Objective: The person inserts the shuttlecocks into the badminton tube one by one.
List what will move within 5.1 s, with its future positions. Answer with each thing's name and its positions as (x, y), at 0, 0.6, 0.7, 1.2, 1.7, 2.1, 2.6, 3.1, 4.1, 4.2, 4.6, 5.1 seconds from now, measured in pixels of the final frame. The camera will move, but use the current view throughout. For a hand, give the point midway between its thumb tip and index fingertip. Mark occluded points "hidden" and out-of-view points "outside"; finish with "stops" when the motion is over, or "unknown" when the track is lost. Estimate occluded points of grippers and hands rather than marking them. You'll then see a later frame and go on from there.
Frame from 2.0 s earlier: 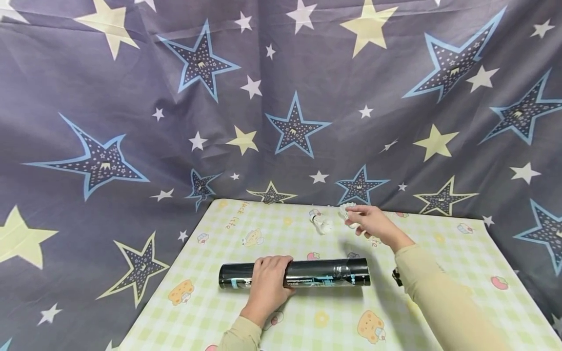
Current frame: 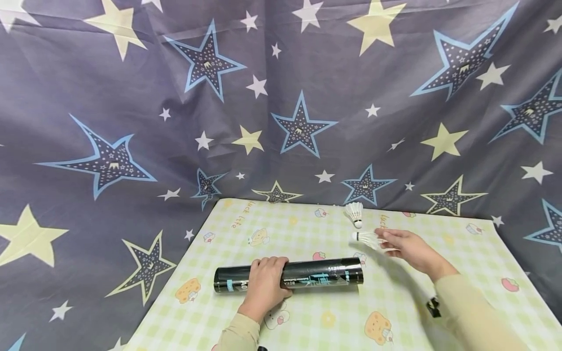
black badminton tube: (289, 275) (291, 273) (291, 274) (295, 273) (297, 271) (300, 271) (299, 271) (297, 272) (294, 274) stops
white feather shuttlecock: (368, 239) (392, 266) (393, 267) (378, 273) (376, 266) (378, 262) (378, 265) hidden hidden hidden hidden hidden
right hand: (369, 231) (389, 253) (387, 256) (371, 259) (369, 261) (358, 274) (353, 276) (352, 276) (347, 225) (347, 226) (347, 226) (355, 228)

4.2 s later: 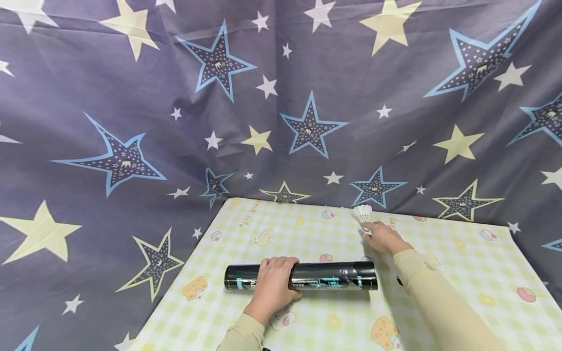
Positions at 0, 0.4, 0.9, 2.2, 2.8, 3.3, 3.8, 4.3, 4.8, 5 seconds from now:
white feather shuttlecock: (364, 216) (365, 216) (363, 216) hidden (385, 269) (384, 267) (382, 266) hidden hidden hidden

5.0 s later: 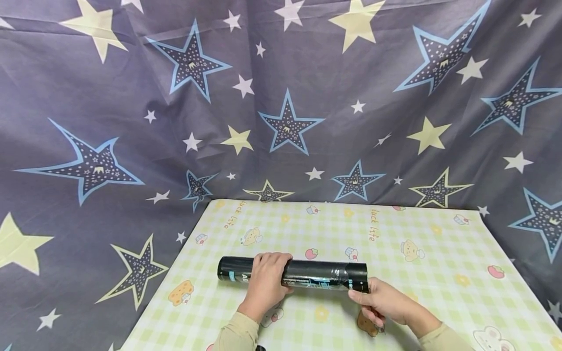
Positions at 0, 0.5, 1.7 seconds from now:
black badminton tube: (293, 273) (286, 249) (291, 238)
left hand: (286, 271) (283, 249) (289, 236)
right hand: (340, 293) (361, 251) (381, 260)

